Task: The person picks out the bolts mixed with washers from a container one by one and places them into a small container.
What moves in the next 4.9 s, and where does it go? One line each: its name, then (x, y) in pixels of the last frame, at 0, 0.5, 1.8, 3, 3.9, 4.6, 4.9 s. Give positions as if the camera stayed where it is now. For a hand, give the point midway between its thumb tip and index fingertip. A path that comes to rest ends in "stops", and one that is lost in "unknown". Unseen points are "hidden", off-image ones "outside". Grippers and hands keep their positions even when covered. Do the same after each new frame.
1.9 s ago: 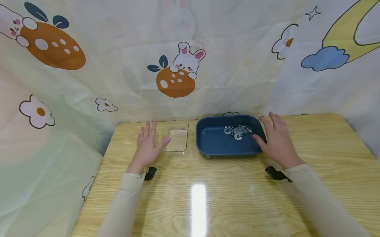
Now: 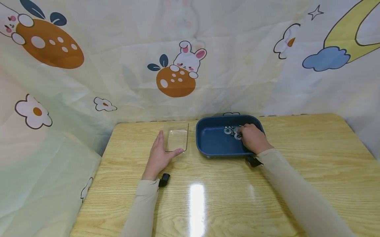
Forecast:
small metal bolt: hidden (240, 133) (235, 135) (212, 137) (196, 136) (186, 138) (182, 140)
right hand: (242, 135) (242, 134) (234, 134) (212, 137) (196, 137) (186, 139) (183, 140)

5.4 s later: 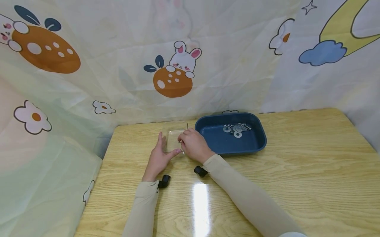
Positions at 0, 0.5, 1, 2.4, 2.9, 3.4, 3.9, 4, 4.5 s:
small metal bolt: (180, 142) (180, 142) (175, 149) stops
right hand: (181, 142) (181, 142) (183, 140) (216, 130) (226, 129) (231, 131) (232, 132) stops

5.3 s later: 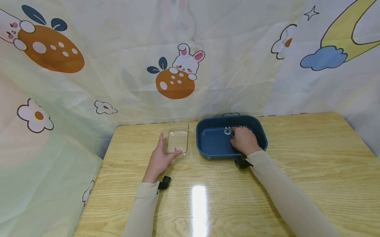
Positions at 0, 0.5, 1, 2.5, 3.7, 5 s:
small metal bolt: (233, 134) (231, 135) (229, 133) (216, 134) (196, 139) (186, 143)
right hand: (234, 137) (233, 136) (231, 134) (215, 133) (194, 139) (183, 144)

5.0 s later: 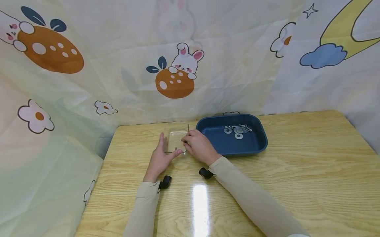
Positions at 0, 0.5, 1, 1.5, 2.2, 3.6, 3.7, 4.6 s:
small metal bolt: (185, 142) (170, 147) stops
right hand: (183, 143) (184, 144) (186, 141) (195, 137) (209, 131) (225, 130) (225, 130) (228, 132)

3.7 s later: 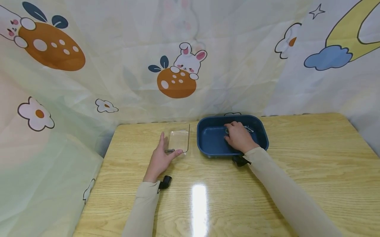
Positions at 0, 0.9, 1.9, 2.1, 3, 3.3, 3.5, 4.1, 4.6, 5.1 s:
small metal bolt: hidden hidden (228, 135) (228, 135) (227, 132) (225, 132) (223, 132) (217, 132) (210, 132) (201, 135)
right hand: (226, 131) (229, 133) (230, 134) (229, 134) (228, 132) (225, 132) (223, 132) (217, 132) (210, 133) (201, 136)

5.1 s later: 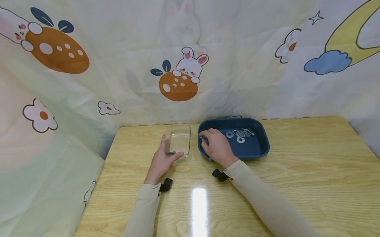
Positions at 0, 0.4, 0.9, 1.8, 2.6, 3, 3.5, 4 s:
small metal bolt: (202, 138) (196, 139) (188, 141) (184, 145) (171, 154) stops
right hand: (202, 138) (195, 140) (188, 143) (184, 146) (184, 146) (189, 143) (203, 138) (214, 134)

